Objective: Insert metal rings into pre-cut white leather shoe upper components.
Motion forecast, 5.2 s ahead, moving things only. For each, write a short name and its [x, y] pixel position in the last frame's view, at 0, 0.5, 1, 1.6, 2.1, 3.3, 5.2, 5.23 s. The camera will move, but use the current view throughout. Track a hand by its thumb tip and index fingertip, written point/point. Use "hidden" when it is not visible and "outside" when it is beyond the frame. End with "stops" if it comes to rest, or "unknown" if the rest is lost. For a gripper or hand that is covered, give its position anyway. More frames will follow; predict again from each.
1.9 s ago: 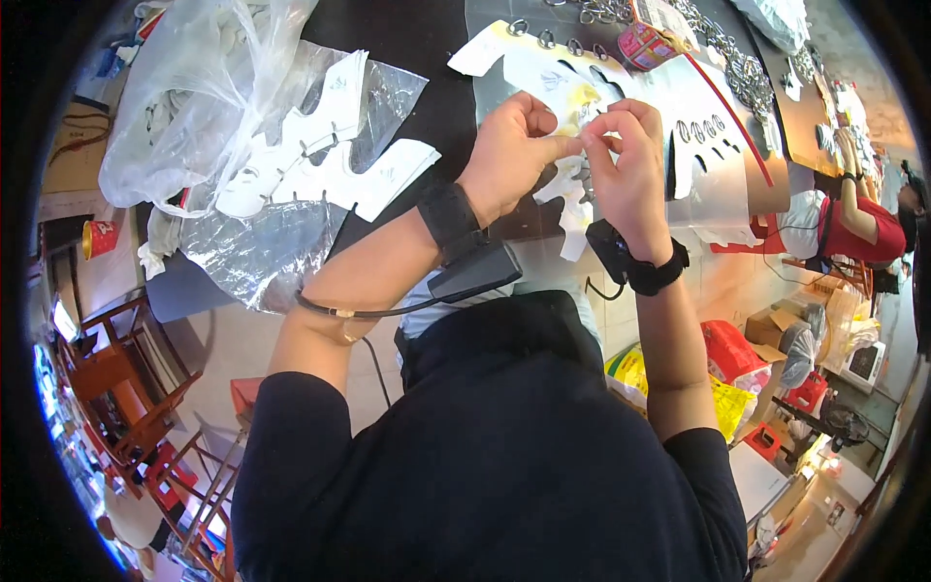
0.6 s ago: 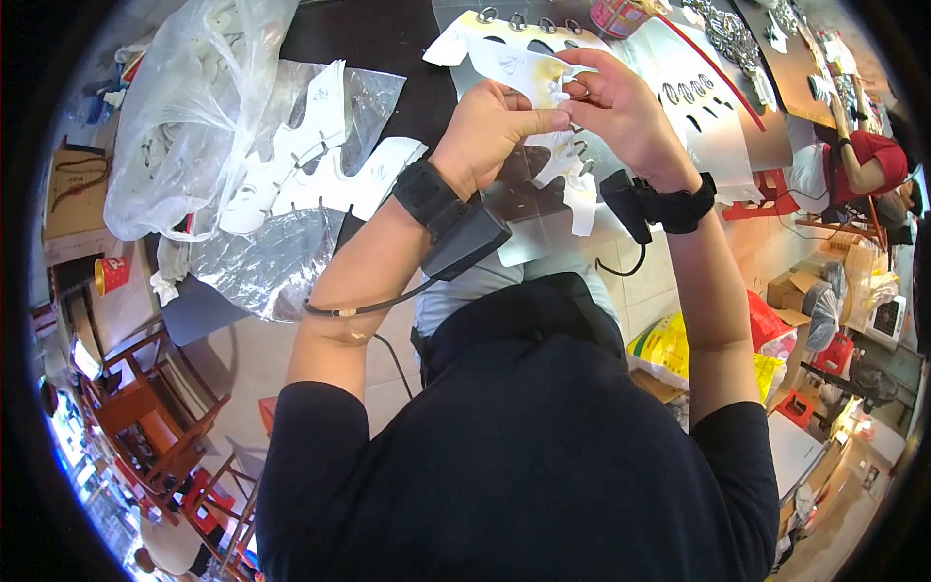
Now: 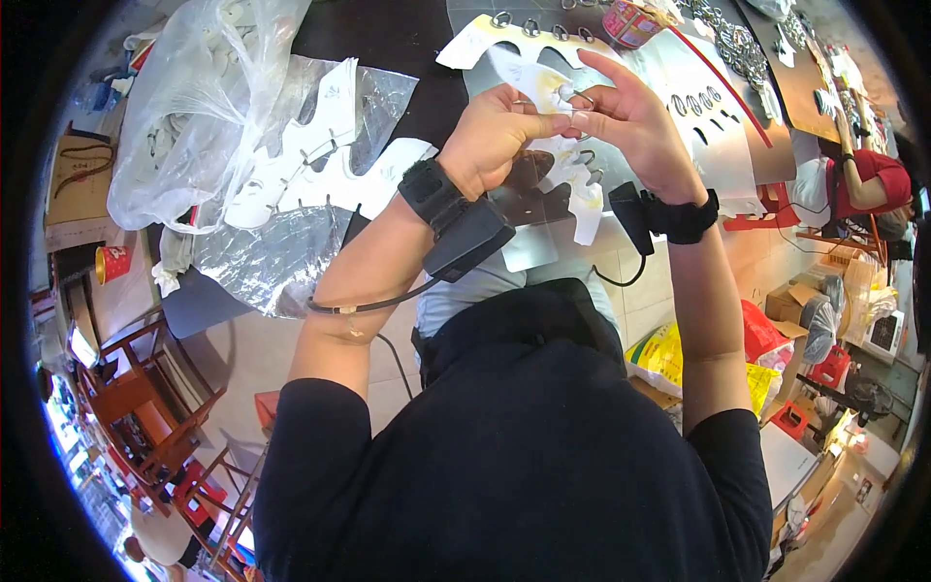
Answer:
left hand: [566, 119]/[564, 102] [559, 102]/[557, 101] [553, 101]/[545, 90] [548, 96]/[543, 80] [553, 103]/[546, 94] [544, 97]/[546, 73] stops
right hand: [577, 115]/[578, 63] [595, 139]/[604, 125] [567, 128]/[578, 124] [568, 127]/[576, 127] [567, 123]/[579, 119] [569, 129]/[576, 98] stops

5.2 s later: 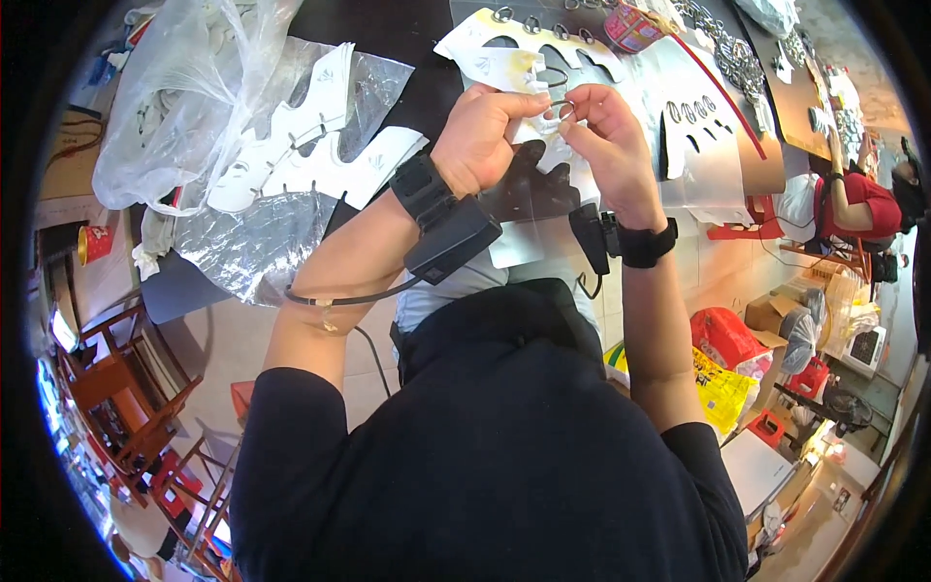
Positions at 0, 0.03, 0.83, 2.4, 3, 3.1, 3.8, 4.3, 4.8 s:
left hand: [542, 95]/[547, 76] [542, 95]/[546, 75] [542, 92]/[543, 71] [537, 100]/[547, 85] [546, 96]/[553, 91] [547, 94]/[552, 91] [560, 112]/[556, 101] [556, 106]/[556, 99] [555, 106]/[543, 100]
right hand: [563, 126]/[567, 99] [562, 126]/[567, 99] [562, 124]/[568, 96] [564, 127]/[569, 100] [568, 127]/[572, 97] [571, 126]/[576, 96] [581, 120]/[575, 87] [576, 129]/[571, 93] [568, 117]/[562, 106]

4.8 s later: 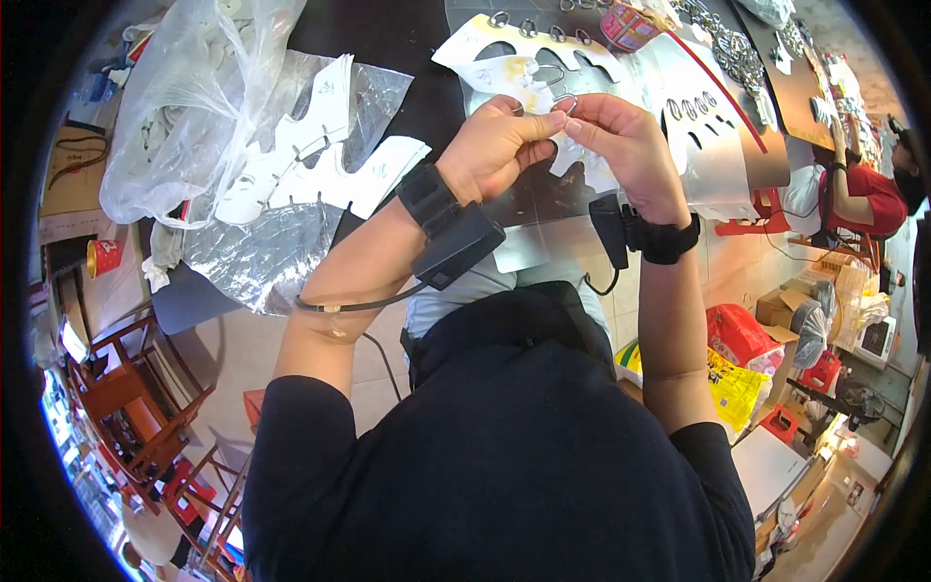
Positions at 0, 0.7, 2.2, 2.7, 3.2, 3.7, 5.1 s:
left hand: [555, 109]/[543, 104] [554, 92]/[564, 97] [558, 97]/[578, 104] [565, 107]/[575, 111] [564, 123]/[558, 111] [556, 113]/[557, 101] [559, 115]/[553, 101]
right hand: [568, 120]/[562, 109] [572, 129]/[577, 123] [581, 144]/[602, 93] [588, 139]/[606, 94] [585, 138]/[598, 93] [593, 129]/[584, 97] [607, 145]/[604, 114]

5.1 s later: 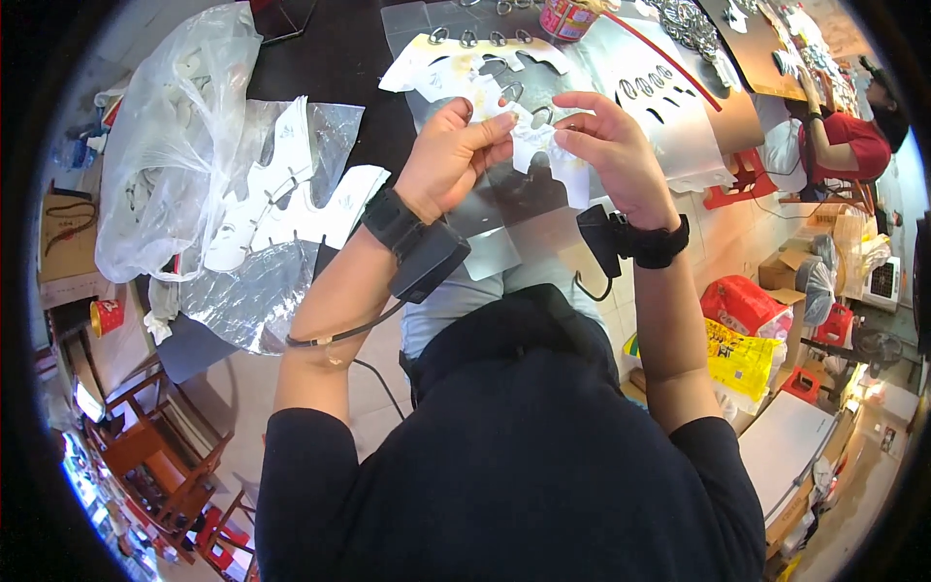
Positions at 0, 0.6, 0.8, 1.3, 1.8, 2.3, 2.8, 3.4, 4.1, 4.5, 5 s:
white leather shoe upper piece with metal rings: [527, 134] [520, 138] [522, 142] [520, 133] [529, 133] [527, 139] [518, 129] [536, 139] [534, 155] [539, 150] [543, 140]
left hand: [507, 117]/[500, 105] [518, 132]/[500, 104] [515, 126]/[508, 102] [511, 120]/[500, 100] [512, 118]/[512, 100] [511, 117]/[517, 104] [523, 147]/[512, 110] [530, 155]/[530, 124] [532, 165]/[533, 136] [534, 161]/[530, 142] [544, 162]/[540, 129]
right hand: [559, 137]/[552, 107] [548, 135]/[544, 107] [548, 135]/[544, 106] [543, 139]/[538, 104] [542, 144]/[542, 109] [562, 139]/[562, 110] [545, 142]/[542, 126] [553, 142]/[555, 134] [546, 156]/[553, 147] [568, 146]/[583, 109] [597, 133]/[588, 108]

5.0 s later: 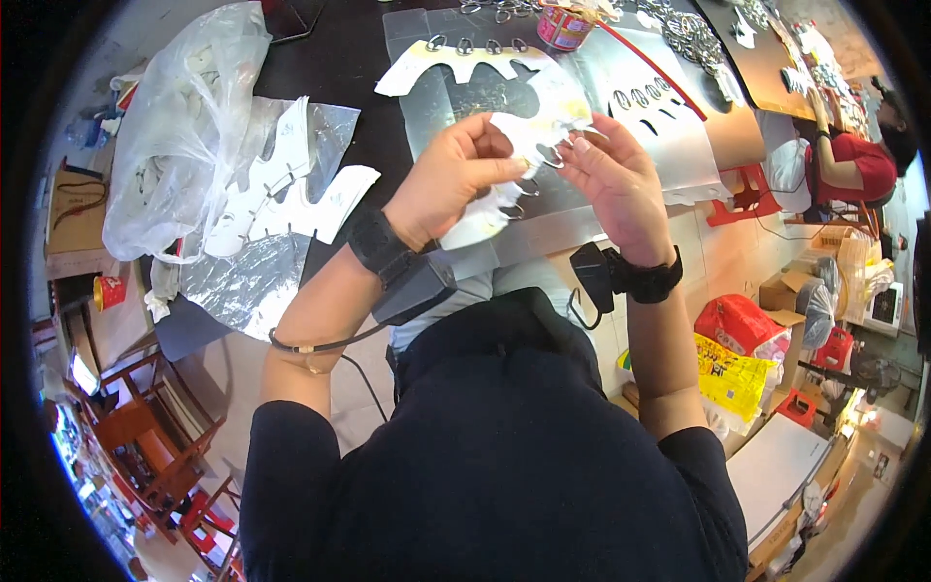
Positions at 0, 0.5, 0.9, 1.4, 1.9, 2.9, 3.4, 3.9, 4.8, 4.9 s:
white leather shoe upper piece with metal rings: [529, 147] [517, 161] [526, 167] [522, 182] [552, 161] [523, 185] stops
left hand: [528, 169]/[527, 136] [530, 142]/[498, 105] [541, 153]/[532, 122] [543, 172]/[554, 151] [535, 166]/[549, 137] [550, 173]/[554, 161] [548, 173]/[546, 168] [541, 176]/[538, 171] [549, 179]/[547, 170] [550, 176]/[550, 160]
right hand: [583, 141]/[579, 117] [559, 155]/[570, 118] [575, 162]/[576, 149] [568, 173]/[572, 161] [575, 177]/[576, 172] [572, 176]/[574, 154] [571, 180]/[574, 157] [571, 182]/[573, 158] [572, 176]/[568, 153] [572, 175]/[568, 152]

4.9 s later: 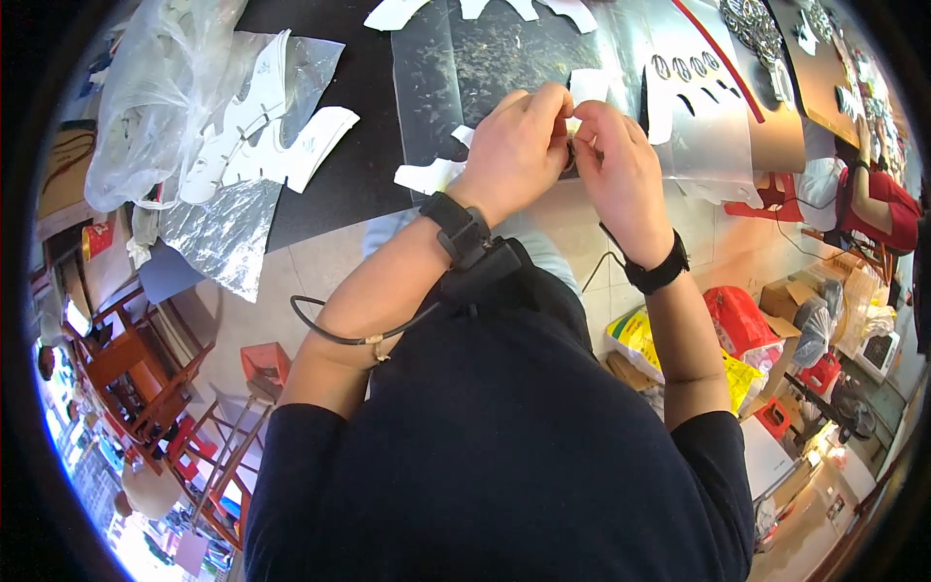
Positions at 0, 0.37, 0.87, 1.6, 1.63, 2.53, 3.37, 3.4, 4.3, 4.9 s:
left hand: [560, 138]/[562, 119] [554, 127]/[557, 106] [554, 130]/[548, 105] [549, 130]/[544, 103] [549, 130]/[544, 102] [553, 118]/[547, 91] [550, 131]/[566, 124] stops
right hand: [587, 140]/[585, 114] [586, 141]/[587, 116] [590, 139]/[603, 129] [593, 138]/[607, 127] [593, 138]/[607, 126] [591, 135]/[590, 117] [584, 130]/[578, 119] stops

